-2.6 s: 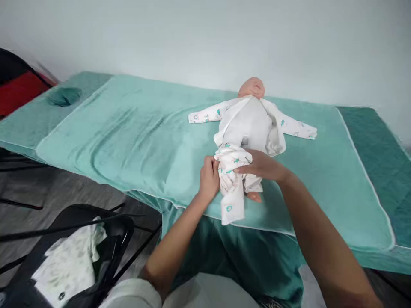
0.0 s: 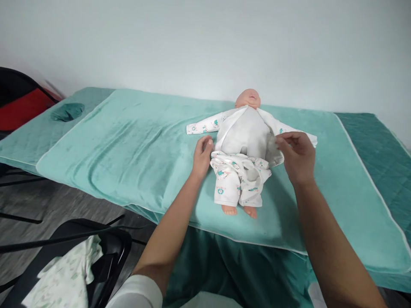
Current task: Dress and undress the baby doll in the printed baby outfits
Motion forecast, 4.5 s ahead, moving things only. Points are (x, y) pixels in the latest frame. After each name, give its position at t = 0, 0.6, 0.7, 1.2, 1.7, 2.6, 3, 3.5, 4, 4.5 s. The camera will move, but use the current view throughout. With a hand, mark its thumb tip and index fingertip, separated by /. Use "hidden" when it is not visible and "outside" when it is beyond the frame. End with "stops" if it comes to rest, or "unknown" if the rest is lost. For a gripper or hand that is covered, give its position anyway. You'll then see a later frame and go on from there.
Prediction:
white printed baby pants: (239, 178) (239, 178) (239, 178) (239, 178) (239, 178) (242, 160) (242, 163) stops
left hand: (211, 141)/(212, 139) (203, 120)/(203, 130) (198, 123)/(197, 132) (193, 142)/(191, 141) (224, 152)/(220, 152) (223, 121)/(220, 125) (225, 131)/(223, 129) (223, 137)/(225, 136) (230, 132)/(232, 133) (227, 133)/(230, 132)
right hand: (281, 139)/(283, 139) (269, 140)/(273, 143) (274, 140)/(278, 141) (303, 165)/(305, 154) (261, 168)/(263, 166) (264, 124)/(270, 129) (262, 138)/(264, 136) (262, 145)/(261, 138) (257, 139)/(261, 136) (257, 141)/(259, 142)

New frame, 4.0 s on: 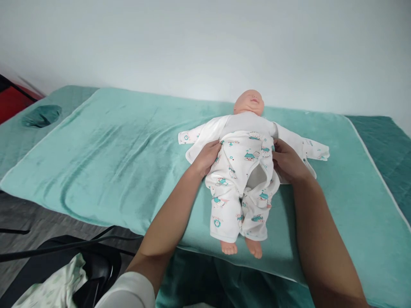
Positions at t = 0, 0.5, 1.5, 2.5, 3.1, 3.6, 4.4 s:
left hand: (229, 143)/(231, 144) (226, 145)/(230, 143) (223, 140)/(223, 134) (224, 128)/(221, 131) (230, 124)/(223, 130) (231, 124)/(225, 128) (223, 134)/(223, 137)
right hand: (262, 153)/(265, 147) (261, 154)/(264, 156) (267, 145)/(272, 142) (257, 141)/(261, 142) (255, 124)/(259, 130) (261, 126)/(264, 130) (268, 140)/(269, 145)

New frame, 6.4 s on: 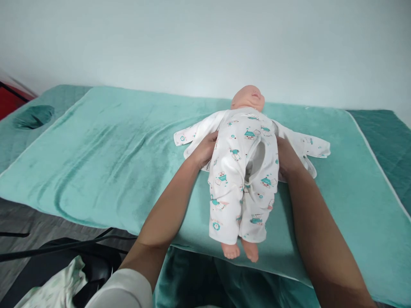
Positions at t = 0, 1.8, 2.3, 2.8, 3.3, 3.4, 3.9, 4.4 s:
left hand: (231, 141)/(234, 137) (228, 129)/(230, 136) (224, 134)/(223, 130) (221, 123)/(222, 117) (237, 120)/(233, 118) (237, 119)/(233, 117) (229, 114)/(228, 116) (210, 162)/(215, 155)

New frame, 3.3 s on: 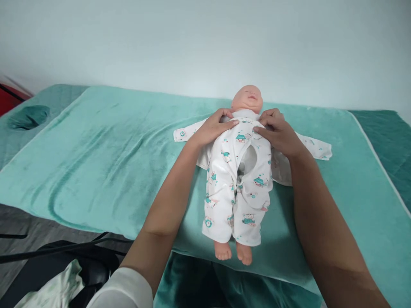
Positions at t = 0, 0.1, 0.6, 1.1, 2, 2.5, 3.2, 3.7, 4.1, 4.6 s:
white printed baby pants: (238, 180) (237, 178) (237, 175) (235, 216) outside outside outside (239, 203) (245, 195) (242, 194)
left hand: (237, 122)/(232, 119) (237, 121)/(233, 118) (229, 115)/(228, 117) (209, 165)/(214, 157) (199, 249)/(205, 249) (252, 254)/(253, 241) (229, 259)/(236, 260) (213, 177)/(220, 166) (222, 174)/(227, 161) (219, 172)/(221, 164)
right hand: (252, 129)/(261, 132) (251, 126)/(259, 130) (254, 118)/(256, 118) (241, 234)/(235, 217) (242, 275)/(234, 275) (259, 253)/(255, 249) (264, 281)/(262, 280) (260, 183)/(253, 177) (263, 178)/(259, 176) (252, 185)/(246, 182)

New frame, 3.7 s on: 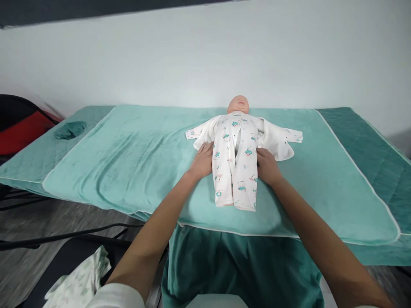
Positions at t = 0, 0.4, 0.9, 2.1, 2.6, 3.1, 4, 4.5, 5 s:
white printed baby pants: (235, 161) (239, 158) (237, 158) (239, 159) (243, 157) (243, 157) (241, 161) stops
white printed baby shirt: (240, 132) (240, 132) (240, 132) (240, 132) (240, 132) (240, 132) (241, 136) (238, 137) (240, 141)
left hand: (217, 160)/(221, 153) (224, 158)/(227, 148) (221, 157)/(222, 152) (221, 165)/(223, 162) (233, 167)/(232, 154) (224, 166)/(224, 167) (204, 146)/(199, 146) (204, 143)/(201, 148) (243, 147)/(240, 149)
right hand: (252, 160)/(247, 157) (254, 157)/(252, 157) (246, 163)/(242, 162) (255, 164)/(252, 162) (261, 168)/(263, 172) (266, 166)/(263, 170) (278, 140)/(280, 139) (254, 147)/(254, 151) (239, 116)/(246, 119)

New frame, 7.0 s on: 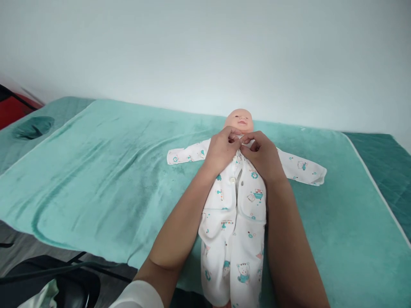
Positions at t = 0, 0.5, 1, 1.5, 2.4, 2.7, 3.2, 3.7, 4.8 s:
left hand: (240, 140)/(241, 136) (237, 143)/(248, 141) (236, 144)/(243, 145) (233, 145)/(244, 144) (236, 144)/(242, 146) (239, 142)/(241, 147) (239, 138)/(244, 140) (231, 149)/(236, 150) (240, 160)/(241, 164)
right hand: (242, 147)/(242, 144) (243, 147)/(245, 143) (249, 147)/(245, 147) (250, 147)/(242, 147) (250, 149)/(240, 151) (251, 148)/(241, 150) (249, 147)/(240, 144) (247, 159)/(246, 151) (248, 162)/(248, 160)

